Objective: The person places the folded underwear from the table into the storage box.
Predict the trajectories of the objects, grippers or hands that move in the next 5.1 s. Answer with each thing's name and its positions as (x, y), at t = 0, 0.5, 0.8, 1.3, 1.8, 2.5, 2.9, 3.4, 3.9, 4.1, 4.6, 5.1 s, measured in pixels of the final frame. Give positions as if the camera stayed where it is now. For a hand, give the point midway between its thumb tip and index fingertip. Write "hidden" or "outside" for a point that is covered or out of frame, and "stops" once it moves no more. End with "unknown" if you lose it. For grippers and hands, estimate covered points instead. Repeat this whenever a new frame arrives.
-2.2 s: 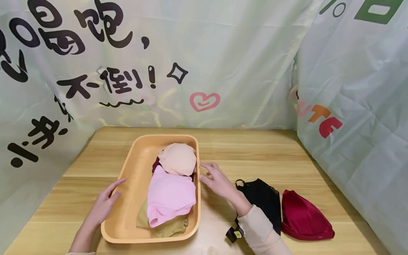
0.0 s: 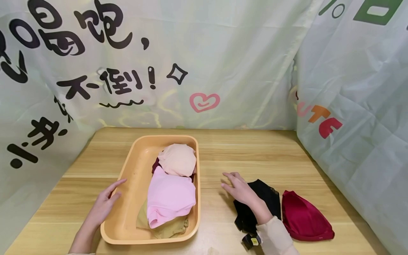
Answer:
folded black bra: (258, 207) (258, 207) (258, 207) (258, 207) (258, 207) (255, 214) (254, 215) (245, 194) (245, 188) (244, 183) (236, 176) (230, 172)
right hand: (226, 180) (233, 181) (237, 182) (246, 185) (257, 191) (254, 201) (253, 200) (258, 181) (259, 173) (260, 167) (253, 162) (248, 162)

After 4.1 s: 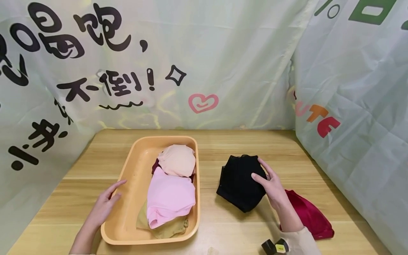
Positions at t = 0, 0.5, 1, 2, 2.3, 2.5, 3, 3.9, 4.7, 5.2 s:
folded black bra: (242, 182) (234, 175) (228, 171) (215, 171) (212, 171) (208, 171) (201, 172) (182, 179) (170, 193) (169, 198)
right hand: (258, 167) (252, 162) (246, 162) (234, 161) (231, 163) (227, 163) (219, 165) (200, 170) (183, 182) (181, 189)

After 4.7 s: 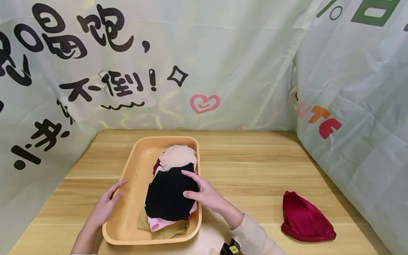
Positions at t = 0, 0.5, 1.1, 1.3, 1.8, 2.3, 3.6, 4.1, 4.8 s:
folded black bra: (171, 193) (170, 198) (167, 202) stops
right hand: (184, 183) (182, 190) (180, 194) (182, 193) (190, 191) (209, 191) (236, 191) (243, 191) (253, 192)

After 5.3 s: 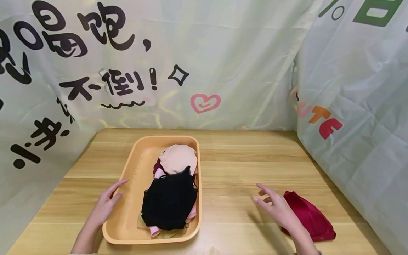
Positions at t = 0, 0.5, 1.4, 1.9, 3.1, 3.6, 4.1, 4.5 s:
folded red satin bra: (307, 218) (307, 218) (307, 218) (307, 218) (307, 218) (305, 218) (303, 217) (290, 212)
right hand: (259, 192) (264, 195) (274, 199) (281, 198) (320, 209) (318, 215) (311, 212) (296, 206)

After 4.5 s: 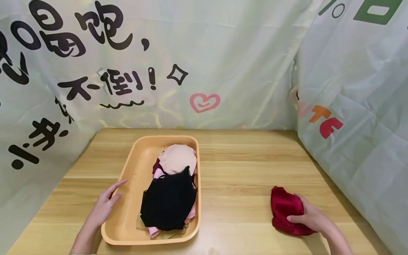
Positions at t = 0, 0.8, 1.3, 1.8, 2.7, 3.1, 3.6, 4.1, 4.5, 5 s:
folded red satin bra: (289, 212) (262, 172) (242, 154) (220, 153) (202, 152) (192, 150) (182, 154) (180, 158) (178, 158) (173, 160)
right hand: (296, 206) (273, 166) (254, 151) (232, 147) (213, 148) (204, 145) (193, 149) (191, 153) (190, 156) (188, 156)

